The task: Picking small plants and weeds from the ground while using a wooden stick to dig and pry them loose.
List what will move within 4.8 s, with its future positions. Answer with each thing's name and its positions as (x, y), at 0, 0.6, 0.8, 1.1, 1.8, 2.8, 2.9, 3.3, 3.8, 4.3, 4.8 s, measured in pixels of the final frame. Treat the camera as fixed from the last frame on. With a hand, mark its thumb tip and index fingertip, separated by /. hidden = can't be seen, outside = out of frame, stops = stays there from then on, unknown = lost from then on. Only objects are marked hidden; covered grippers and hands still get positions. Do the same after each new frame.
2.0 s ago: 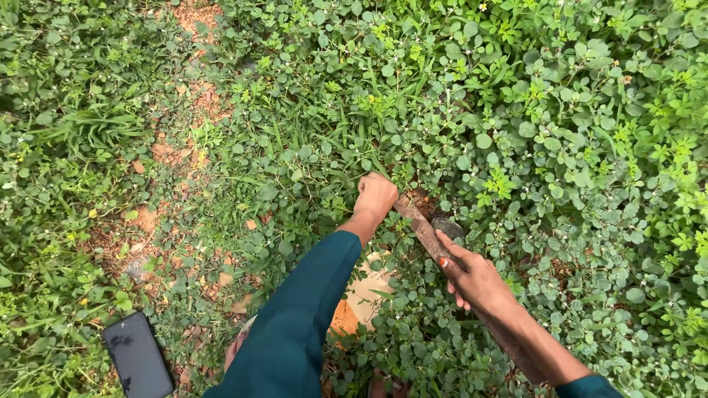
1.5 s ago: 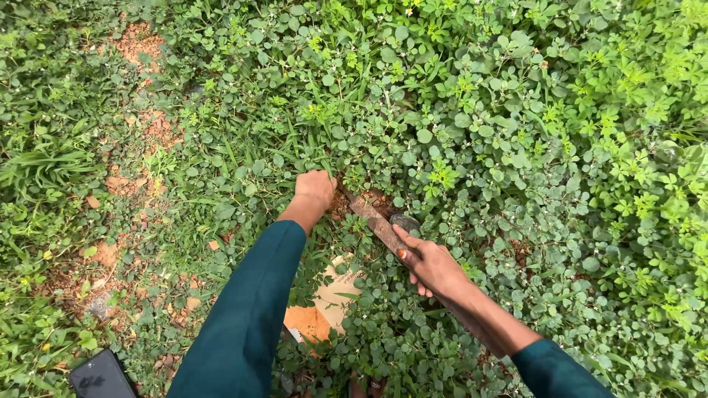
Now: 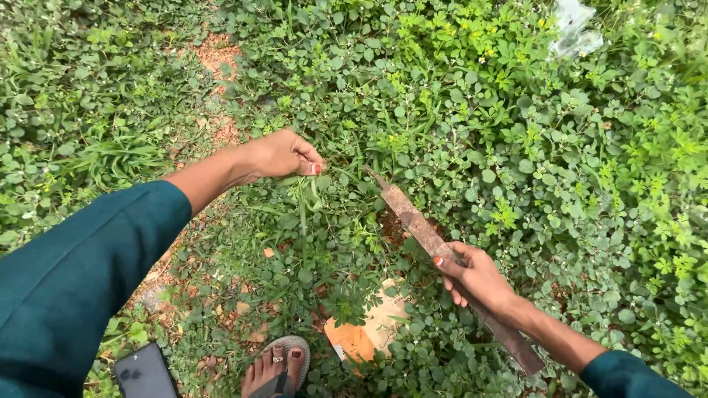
flat brown wooden stick: (454, 269) (427, 249) (460, 259) (472, 261) stops
bunch of leafy green weeds: (310, 182) (334, 187) (349, 193) (345, 189) (332, 177) (397, 184) (402, 185) (392, 158) (356, 131) (343, 134) (303, 98)
left hand: (319, 171)/(324, 171) (340, 172)/(344, 177) (353, 182)/(364, 165) (349, 177)/(362, 172) (333, 171)/(328, 175) (404, 181)/(405, 184) (411, 182)/(412, 191) (396, 162)/(394, 172) (356, 121)/(361, 127) (355, 120)/(361, 113) (288, 60)/(306, 79)
right hand: (436, 261)/(433, 259) (425, 245)/(421, 248) (457, 255)/(458, 254) (462, 266)/(469, 258) (408, 214)/(418, 209) (439, 183)/(436, 181) (436, 181)/(435, 178) (431, 153)/(430, 151) (384, 139)/(383, 137) (360, 142)/(361, 138) (358, 191)/(356, 186)

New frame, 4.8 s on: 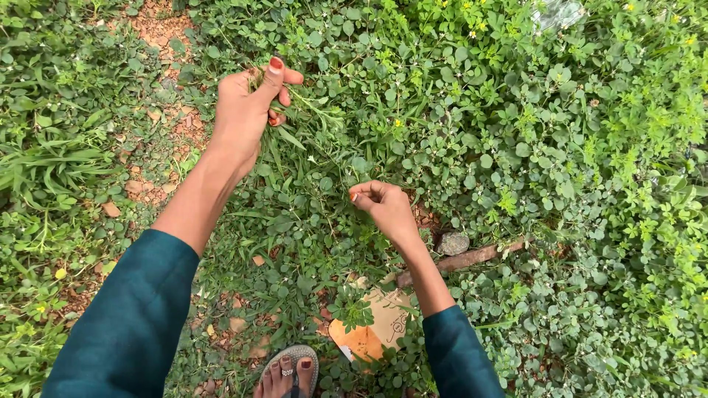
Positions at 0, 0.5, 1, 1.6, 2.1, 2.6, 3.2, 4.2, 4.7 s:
bunch of leafy green weeds: (299, 108) (259, 99) (282, 145) (316, 136) (322, 129) (283, 132) outside hidden hidden
left hand: (280, 62)/(299, 83) (227, 45)/(253, 65) (276, 104)/(287, 129) (314, 96)/(315, 111) (322, 121)/(320, 128) (273, 111)/(270, 123) outside (158, 156)/(138, 127) (206, 167)/(195, 138)
right hand: (356, 198)/(352, 192) (341, 167)/(328, 170) (307, 186)/(293, 193) (357, 153)/(349, 143) (343, 76)/(330, 68) (348, 56)/(335, 48) (361, 119)/(357, 103) (281, 200)/(269, 184) (350, 176)/(346, 181)

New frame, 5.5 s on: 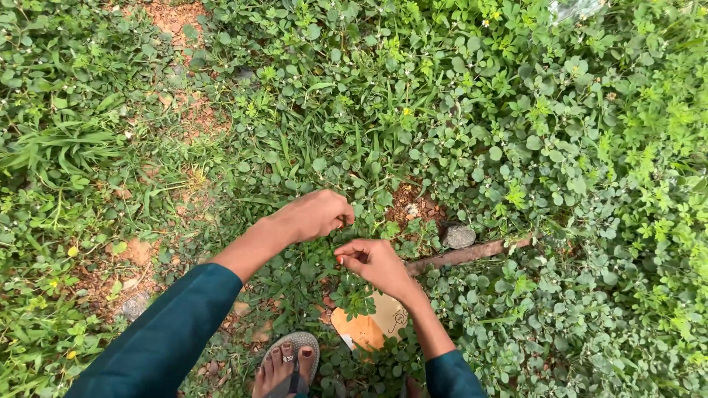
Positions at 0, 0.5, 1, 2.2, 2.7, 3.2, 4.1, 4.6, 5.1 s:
thin weed sprig with roots: hidden (402, 197) (391, 219) (382, 221) (393, 219) (418, 182) (407, 176) (413, 171) (417, 169)
left hand: (338, 224)/(350, 219) (337, 215)/(345, 200) (357, 208)/(363, 201) (362, 215)/(362, 204) (356, 217)/(362, 204) (360, 206)/(357, 197) (362, 207)/(362, 198) (355, 207)/(364, 198) (362, 202)/(359, 193)
right hand: (345, 260)/(338, 253) (416, 210)/(415, 197) (390, 225)/(391, 218) (381, 226)/(385, 221) (392, 223)/(395, 227) (421, 186)/(419, 186) (411, 186)/(410, 187) (419, 181)/(416, 181) (422, 173)/(417, 175)

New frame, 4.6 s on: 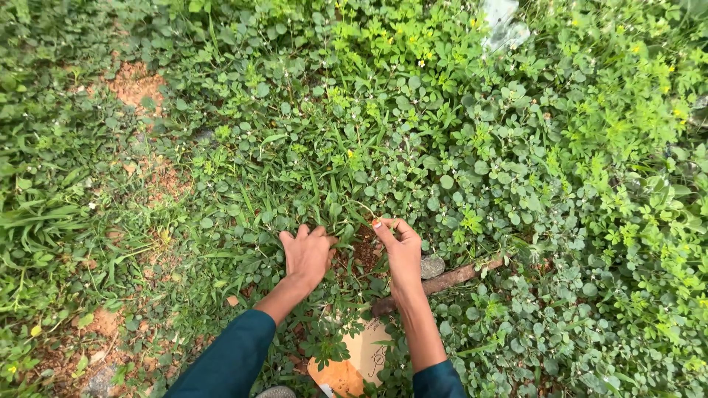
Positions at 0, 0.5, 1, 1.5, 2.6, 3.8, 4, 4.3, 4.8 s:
thin weed sprig with roots: (371, 216) (372, 213) (361, 222) (361, 224) (361, 226) (361, 229) (363, 227) (360, 228) (366, 229)
left hand: (325, 256)/(333, 245) (332, 250)/(329, 241) (332, 247)/(330, 242) (335, 247)/(335, 234) (334, 250)/(329, 243) (337, 249)/(338, 248) (341, 248)/(342, 244) (349, 223)/(350, 226) (364, 227)/(362, 232)
right hand: (377, 224)/(375, 225) (377, 216)/(374, 219) (363, 228)/(360, 230) (362, 229)/(360, 231) (363, 232)/(360, 234) (363, 233)/(361, 233) (364, 234)/(363, 233) (362, 234)/(359, 231) (369, 241)/(374, 219)

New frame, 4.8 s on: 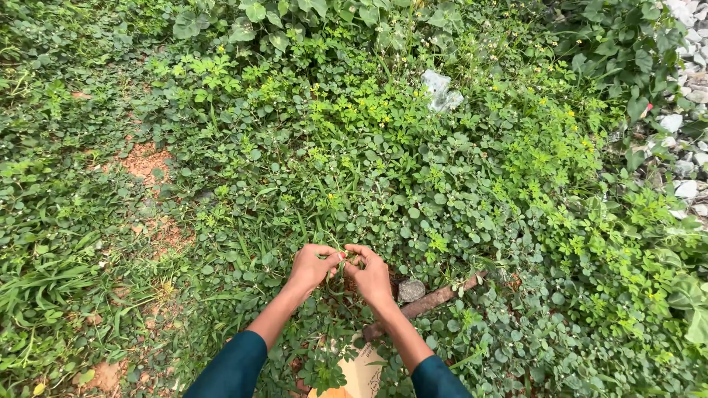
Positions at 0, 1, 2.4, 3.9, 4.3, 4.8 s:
left hand: (340, 255)/(340, 261) (530, 223)/(527, 215) (663, 329)/(656, 319) (638, 343)/(631, 335) (649, 345)/(645, 333) (667, 346)/(661, 335)
right hand: (345, 266)/(348, 247) (548, 264)/(596, 238) (676, 377)/outside outside outside outside

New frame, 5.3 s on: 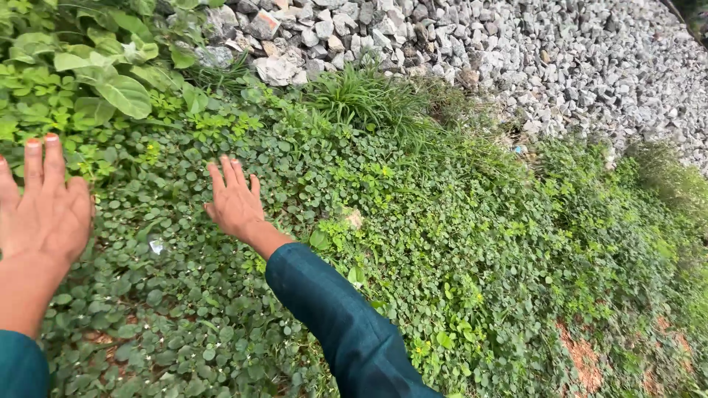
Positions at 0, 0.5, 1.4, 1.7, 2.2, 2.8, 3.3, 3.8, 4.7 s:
left hand: (86, 194)/(69, 189) outside unknown
right hand: (206, 207)/(213, 163) (78, 216)/(65, 155) unknown

